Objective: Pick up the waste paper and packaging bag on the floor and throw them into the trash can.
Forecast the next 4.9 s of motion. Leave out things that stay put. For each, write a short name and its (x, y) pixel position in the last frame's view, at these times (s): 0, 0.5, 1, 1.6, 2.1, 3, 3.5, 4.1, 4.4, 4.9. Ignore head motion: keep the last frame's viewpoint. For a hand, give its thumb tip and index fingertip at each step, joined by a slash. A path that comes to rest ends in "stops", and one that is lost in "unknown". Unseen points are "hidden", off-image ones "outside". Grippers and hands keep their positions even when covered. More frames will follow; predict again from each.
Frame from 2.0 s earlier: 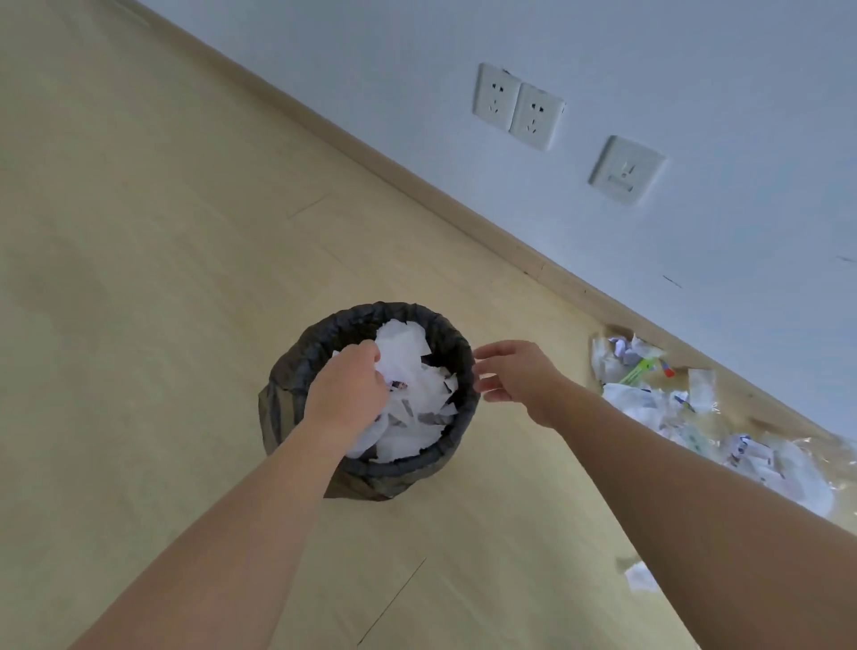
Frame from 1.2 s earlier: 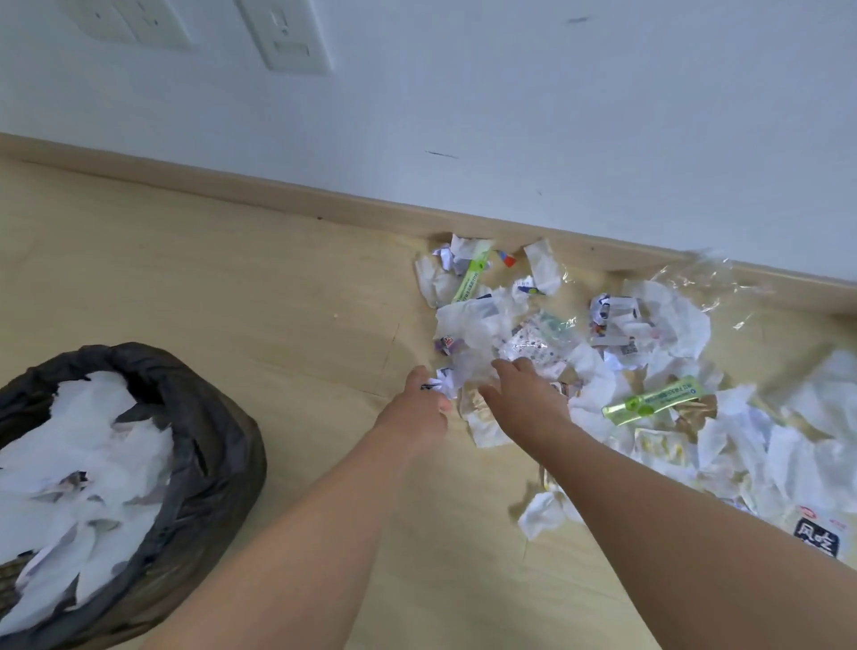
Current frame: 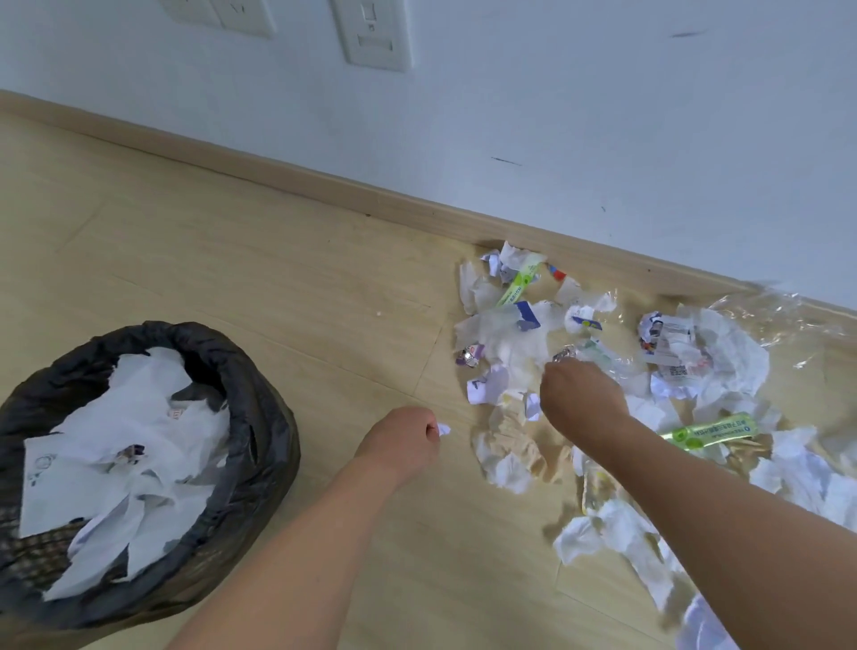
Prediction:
crumpled lavender paper scrap: (443, 429) (423, 385) outside outside hidden hidden hidden hidden hidden hidden
clear plastic bag: (573, 348) (639, 223) hidden hidden (85, 473) (79, 511) (75, 535) stops
white tissue piece: (503, 468) (503, 468) (503, 468) (503, 468) (503, 468) (503, 468) (505, 464) (458, 457) (425, 421) (246, 419)
brown paper piece: (514, 436) (514, 436) (514, 436) (514, 436) (514, 436) (514, 436) (514, 436) (537, 448) (525, 430) (363, 355)
left hand: (425, 429)/(425, 446) (391, 374)/(407, 376) outside outside (82, 486)/(85, 471) (157, 412)/(202, 398) (513, 481)/(503, 457) (445, 459)/(436, 485) (406, 442)/(390, 463) (108, 468)/(155, 423)
right hand: (564, 384)/(553, 389) (672, 270)/(659, 286) unknown

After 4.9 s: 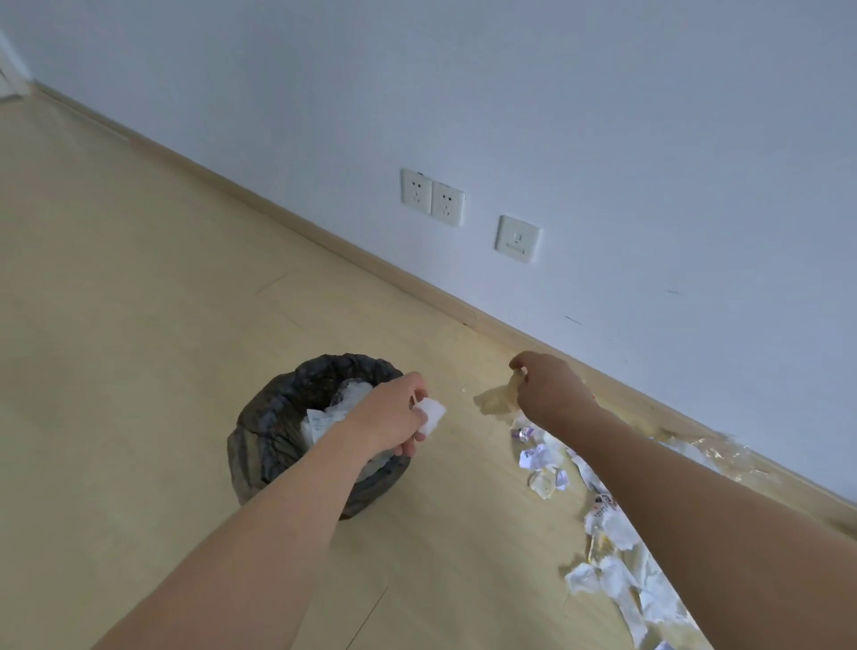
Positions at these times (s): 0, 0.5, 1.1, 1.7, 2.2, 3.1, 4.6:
white tissue piece: (428, 415) (489, 428) (333, 409) (314, 418) (314, 418) (314, 418) hidden
brown paper piece: (498, 398) (543, 416) (375, 385) (353, 419) stops
torn white tissue scrap: hidden (462, 457) (490, 503) (490, 503) (524, 504) (492, 465) hidden
crumpled white tissue: (581, 579) (581, 579) (581, 579) (581, 579) (581, 579) (581, 579) (563, 563)
left hand: (416, 407)/(430, 396) (476, 417)/(471, 428) (311, 398)/(318, 398) (412, 384)/(420, 376) (510, 522)/(526, 521) (479, 467)/(479, 476) (524, 479)/(544, 466)
right hand: (529, 378)/(513, 357) (580, 399)/(565, 382) (403, 374)/(392, 374) (519, 443)/(512, 427) (551, 485)/(555, 478) (549, 469)/(553, 472) (583, 559)/(568, 544)

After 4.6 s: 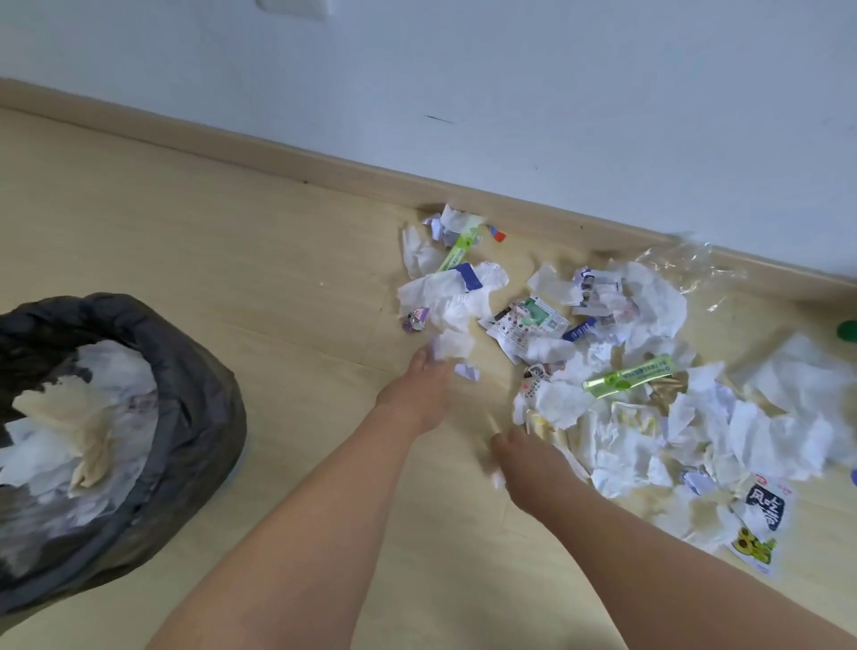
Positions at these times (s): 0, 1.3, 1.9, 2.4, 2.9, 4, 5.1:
lavender-white paper piece: (451, 346) (71, 413) hidden hidden hidden hidden hidden
crumpled white tissue: (498, 478) outside hidden hidden hidden hidden hidden
long white tissue sheet: (430, 290) (430, 290) (430, 290) (430, 290) (439, 291) (391, 293) (56, 411)
left hand: (427, 393)/(453, 363) outside outside (361, 322)/(383, 305) (423, 305)/(415, 281) (363, 289)/(368, 308) outside
right hand: (521, 468)/(500, 453) (16, 443)/(9, 453) (323, 370)/(316, 355) (599, 372)/(583, 374) (446, 361)/(456, 362) (442, 339)/(449, 348) (219, 275)/(220, 286)

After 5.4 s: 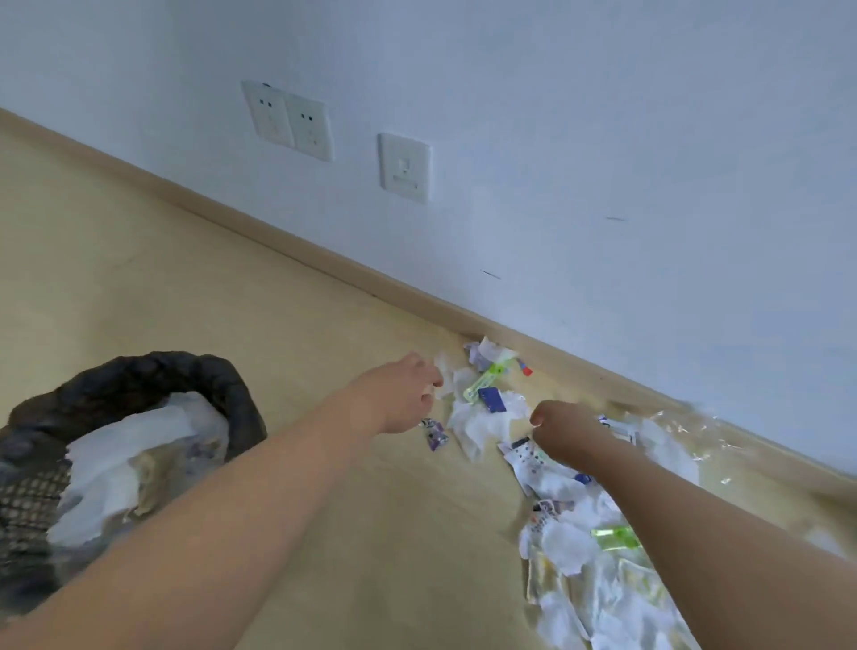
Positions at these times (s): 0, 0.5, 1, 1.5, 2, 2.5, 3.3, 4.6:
purple candy wrapper: (434, 433) (427, 430) (428, 430) (405, 396) (207, 334) hidden hidden hidden
ragged white tissue sheet: (471, 409) (471, 409) (471, 412) (482, 401) (315, 301) (84, 448) (93, 449) (93, 449)
green stick wrapper: (485, 379) (485, 379) (485, 379) (443, 367) (375, 348) (274, 409) (141, 490) (141, 490)
small foil wrapper fragment: hidden hidden hidden (417, 425) (417, 425) (417, 425) (417, 425) (421, 443)
left hand: (428, 390)/(438, 377) (428, 453)/(428, 458) (424, 438)/(423, 416) (399, 391)/(399, 407) (173, 332)/(176, 351) (65, 458)/(77, 458) (354, 381)/(355, 372) (349, 442)/(352, 442)
right hand: (544, 429)/(532, 424) (484, 436)/(496, 438) (486, 439)/(491, 447) (505, 378)/(516, 389) (325, 249)/(325, 264) (105, 396)/(95, 428) (415, 417)/(417, 399) (421, 431)/(426, 438)

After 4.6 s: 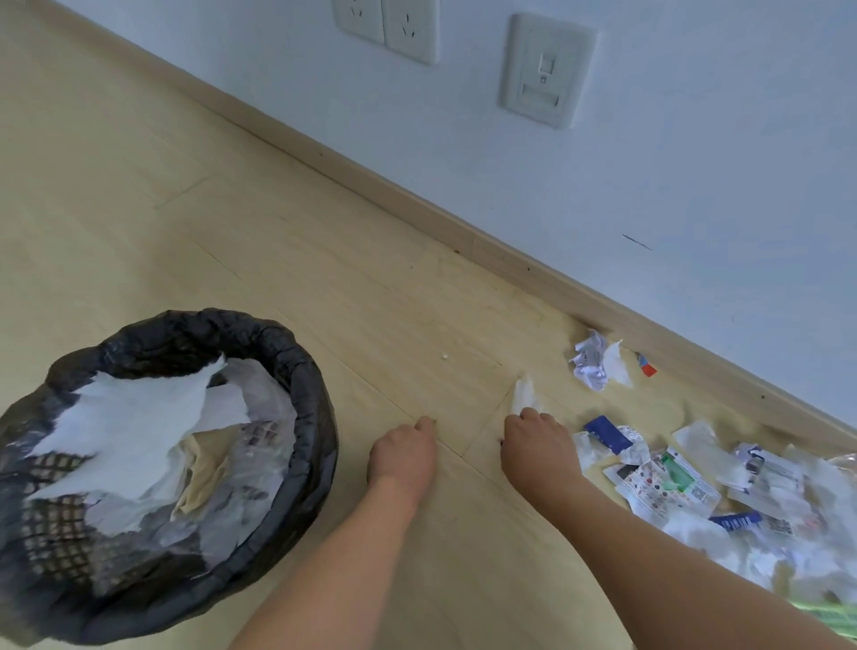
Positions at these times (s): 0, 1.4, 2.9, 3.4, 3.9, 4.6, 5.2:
small thin white tissue: (525, 397) (525, 397) (464, 367) (105, 447) hidden hidden hidden
wrinkled white tissue strip: (576, 502) (576, 502) (499, 370) (220, 451) (200, 484) stops
crinkled white paper scrap: (587, 449) (587, 449) (587, 449) (587, 449) (587, 449) (562, 449) (528, 482)
dark blue wrapper piece: (607, 434) (607, 434) (607, 434) (607, 434) (607, 434) (593, 432) (538, 459)
left hand: (416, 431)/(418, 428) (291, 349)/(329, 349) (423, 375)/(406, 402) (41, 470)/(73, 477) (352, 394)/(380, 375) (547, 492)/(573, 456) (514, 505)/(525, 485)
right hand: (506, 431)/(511, 440) (483, 392)/(474, 392) (518, 391)/(510, 404) (208, 446)/(198, 438) (507, 395)/(491, 368) (622, 437)/(619, 421) (555, 469)/(560, 463)

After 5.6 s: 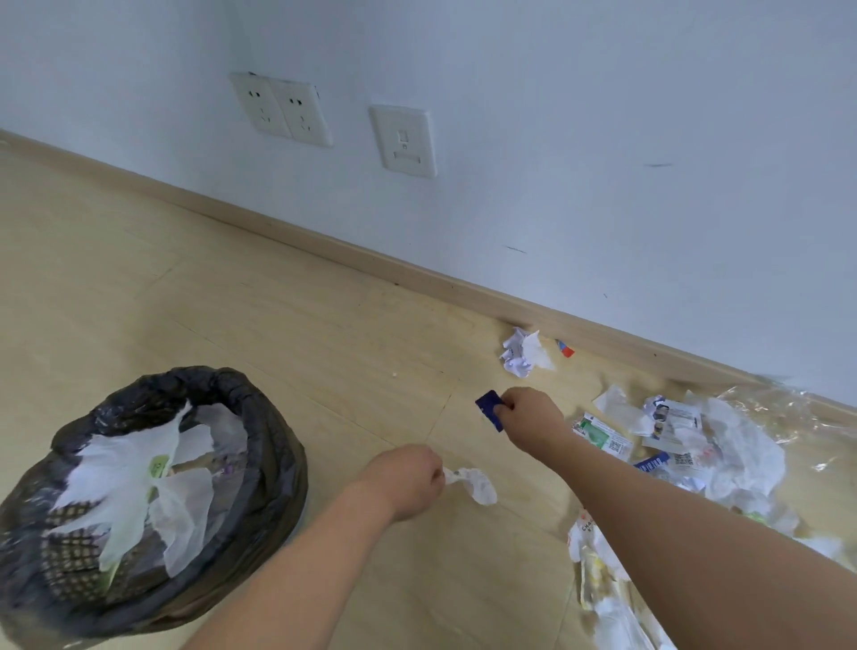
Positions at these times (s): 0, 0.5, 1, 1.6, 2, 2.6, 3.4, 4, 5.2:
crinkled white paper scrap: (473, 484) (228, 403) (144, 535) hidden hidden hidden hidden hidden hidden
dark blue wrapper piece: (490, 409) (322, 368) (239, 495) stops
small white tissue scrap: (537, 351) (537, 351) (537, 351) (537, 351) (537, 351) (534, 351) (532, 350) (531, 351) (359, 320)
left hand: (438, 470)/(429, 483) (187, 402)/(203, 399) (61, 554)/(75, 512) (428, 384)/(439, 369) (483, 391)/(487, 379) (487, 410)/(488, 403) (482, 401)/(481, 400) (483, 402)/(473, 393) (238, 375)/(242, 376)
right hand: (505, 408)/(505, 423) (315, 363)/(307, 361) (188, 450)/(196, 452) (567, 388)/(562, 364) (559, 361)/(564, 346) (550, 360)/(551, 369) (550, 360)/(551, 367) (550, 361)/(552, 367) (382, 330)/(382, 347)

